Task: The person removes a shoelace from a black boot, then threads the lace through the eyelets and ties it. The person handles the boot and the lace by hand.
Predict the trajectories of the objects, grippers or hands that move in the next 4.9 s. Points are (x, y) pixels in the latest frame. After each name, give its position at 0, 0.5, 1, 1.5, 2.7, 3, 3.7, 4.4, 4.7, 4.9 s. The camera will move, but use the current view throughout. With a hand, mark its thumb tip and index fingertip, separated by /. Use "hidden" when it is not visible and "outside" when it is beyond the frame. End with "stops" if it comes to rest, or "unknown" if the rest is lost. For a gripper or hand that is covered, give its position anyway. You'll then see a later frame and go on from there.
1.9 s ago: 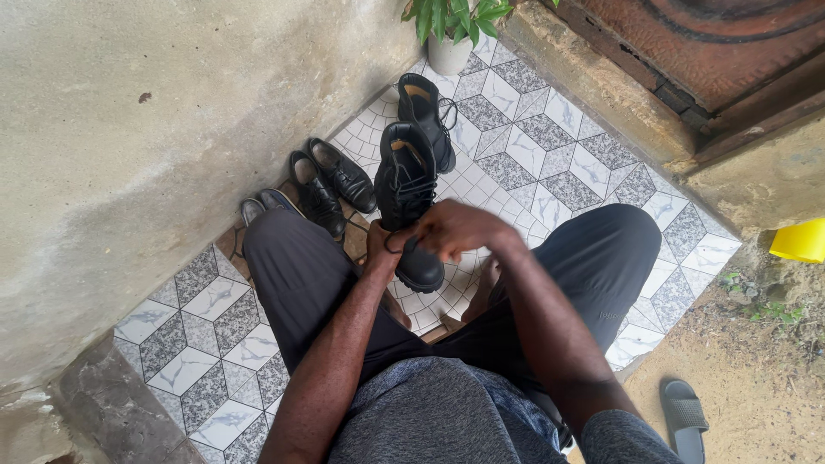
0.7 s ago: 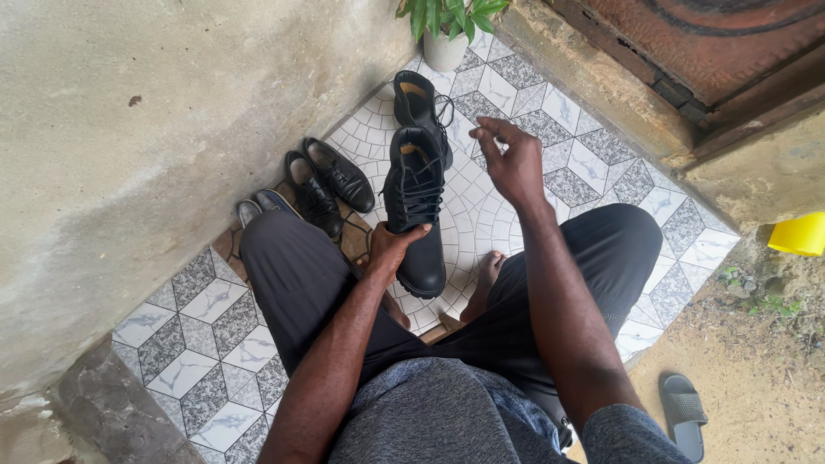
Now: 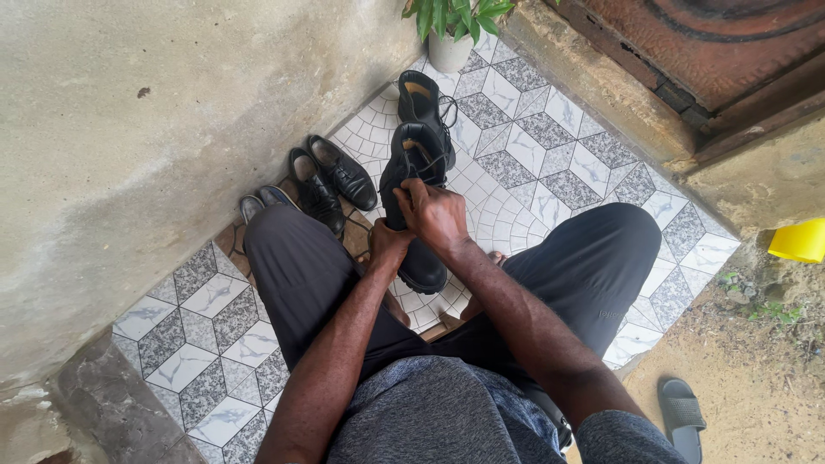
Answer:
left hand: (423, 228)/(402, 223) (423, 228)/(403, 224) (423, 226)/(412, 223) (420, 228)/(393, 223) (416, 227)/(391, 225) (414, 223)/(389, 221) stops
right hand: (397, 193)/(410, 189) (408, 192)/(418, 190) (407, 194)/(419, 186) (400, 188)/(409, 188) (399, 189)/(410, 188) (405, 200)/(421, 200) (396, 190)/(406, 191) (379, 197)/(400, 193) (392, 191)/(402, 190) (404, 194)/(413, 196)

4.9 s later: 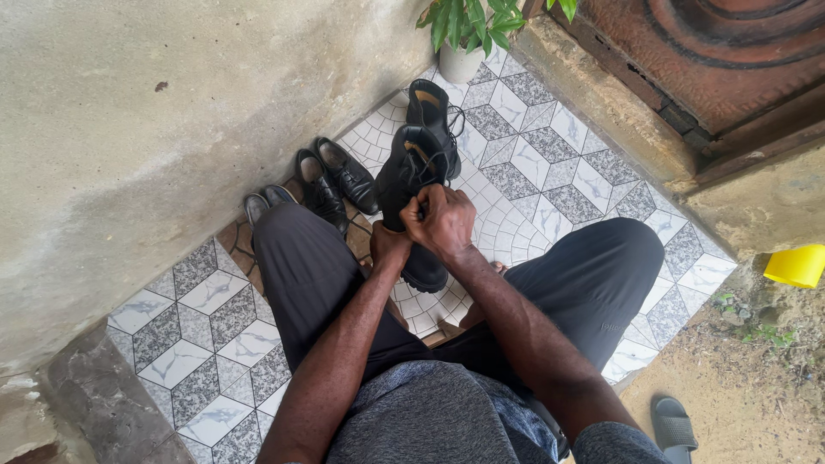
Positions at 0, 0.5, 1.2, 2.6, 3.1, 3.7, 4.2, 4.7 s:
black shoelace: (420, 174) (421, 175) (421, 174) (407, 176) (409, 189) (406, 179) (415, 188) (432, 211)
left hand: (421, 228)/(392, 224) (422, 224)/(396, 224) (423, 228)/(388, 225) (424, 225)/(391, 224) (422, 225)/(392, 220) (421, 226)/(393, 223) (427, 229)/(394, 224) (419, 219)/(406, 215)
right hand: (416, 200)/(425, 202) (398, 201)/(417, 196) (407, 196)/(415, 196) (403, 198)/(414, 199) (424, 201)/(436, 196) (403, 197)/(413, 198) (425, 213)/(430, 214) (465, 207)/(466, 208)

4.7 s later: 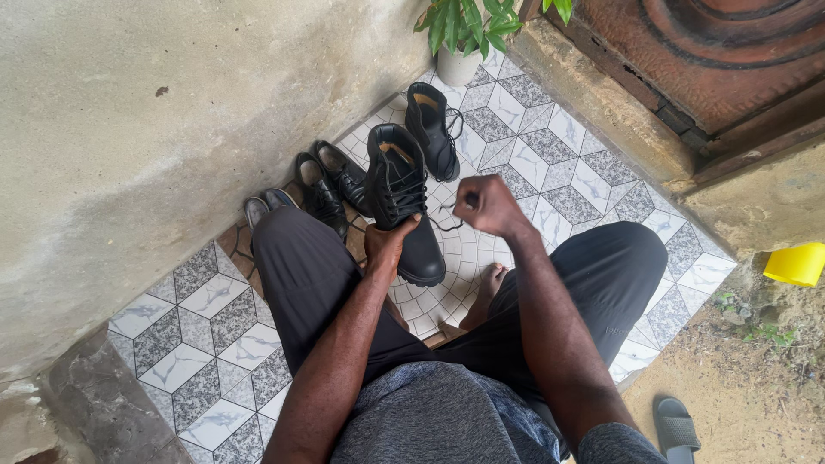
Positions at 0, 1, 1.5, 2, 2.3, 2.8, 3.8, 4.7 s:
black shoelace: (429, 213) (407, 196) (411, 197) (418, 200) (413, 197) (419, 198) (416, 197) (418, 192)
right hand: (462, 208)/(463, 209) (421, 197)/(419, 189) (423, 190)/(423, 180) (437, 185)/(440, 180) (424, 193)/(426, 188) (441, 185)/(439, 163) (439, 194)/(433, 177) (405, 217)/(401, 207)

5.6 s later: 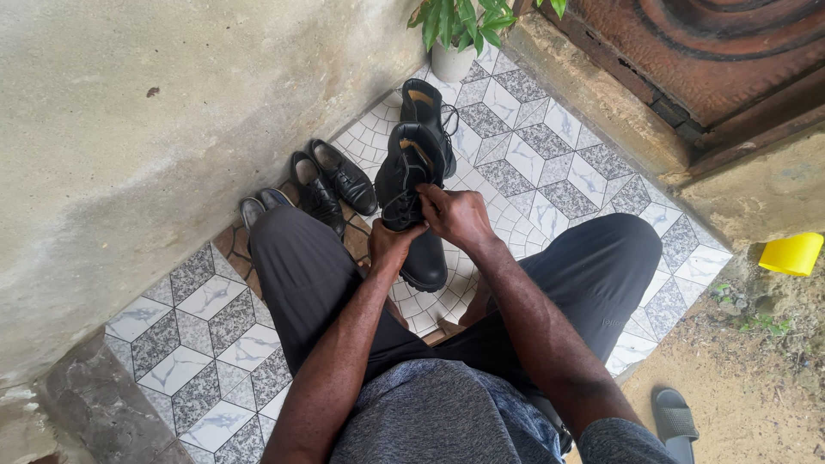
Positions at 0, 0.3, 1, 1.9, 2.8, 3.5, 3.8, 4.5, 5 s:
black shoelace: (407, 201) (414, 191) (404, 200) (404, 202) (399, 208) (400, 209) (399, 213) (403, 213) (425, 197)
right hand: (425, 199)/(421, 186) (404, 216)/(398, 207) (428, 203)/(417, 187) (426, 199)/(420, 181) (414, 211)/(409, 197) (421, 209)/(416, 198) (416, 210)/(408, 198) (429, 205)/(420, 197) (464, 172)/(453, 172)

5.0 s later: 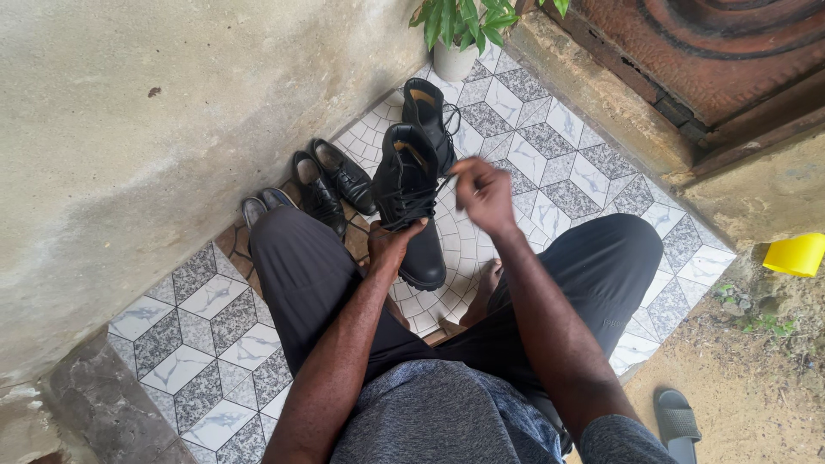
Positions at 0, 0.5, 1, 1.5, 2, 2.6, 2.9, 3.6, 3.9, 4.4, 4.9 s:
black lace-up boot: (409, 206) (411, 206) (407, 204) (411, 209) (426, 217) (416, 210) stops
black shoelace: (425, 197) (440, 203) (405, 190) (441, 196) (430, 198) (411, 188) (413, 185) (414, 184) (419, 178) stops
left hand: (422, 224)/(411, 217) (423, 223)/(402, 218) (416, 226)/(391, 223) (423, 225)/(407, 222) (436, 236)/(424, 232) (427, 231)/(416, 228) (428, 231)/(414, 227) (428, 228)/(413, 225) (427, 231)/(402, 227) (428, 230)/(416, 227) (427, 229)/(397, 224)
right hand: (464, 172)/(453, 172) (478, 163)/(488, 133) (396, 221)/(414, 205) (459, 167)/(458, 158) (490, 138)/(483, 123) (417, 204)/(417, 193) (423, 204)/(427, 196) (426, 198)/(428, 182) (409, 203)/(412, 195) (433, 194)/(438, 188) (406, 205)/(408, 196)

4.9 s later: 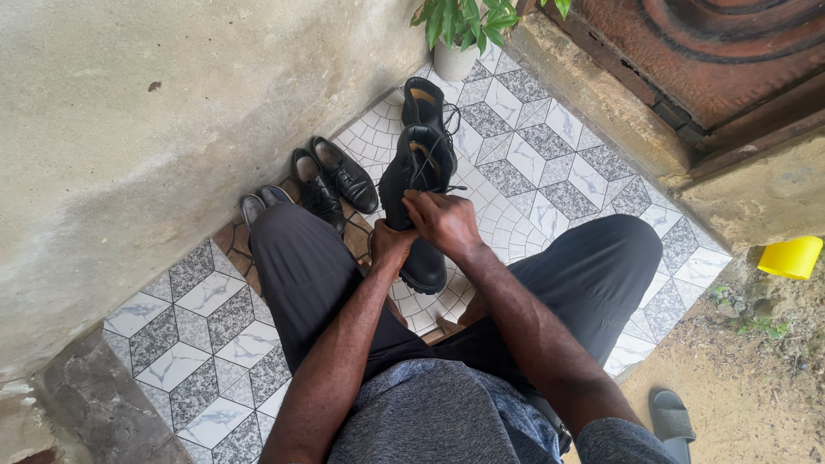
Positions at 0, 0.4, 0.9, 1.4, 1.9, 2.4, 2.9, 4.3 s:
left hand: (427, 229)/(398, 224) (429, 232)/(399, 226) (431, 230)/(417, 229) (426, 231)/(397, 224) (428, 229)/(409, 228) (426, 230)/(404, 225) (429, 232)/(398, 227) (425, 226)/(395, 222)
right hand: (408, 204)/(411, 195) (412, 201)/(419, 197) (437, 186)/(445, 185) (411, 202)/(412, 190) (429, 191)/(435, 190) (412, 204)/(413, 191) (414, 198)/(421, 196) (432, 188)/(440, 187)

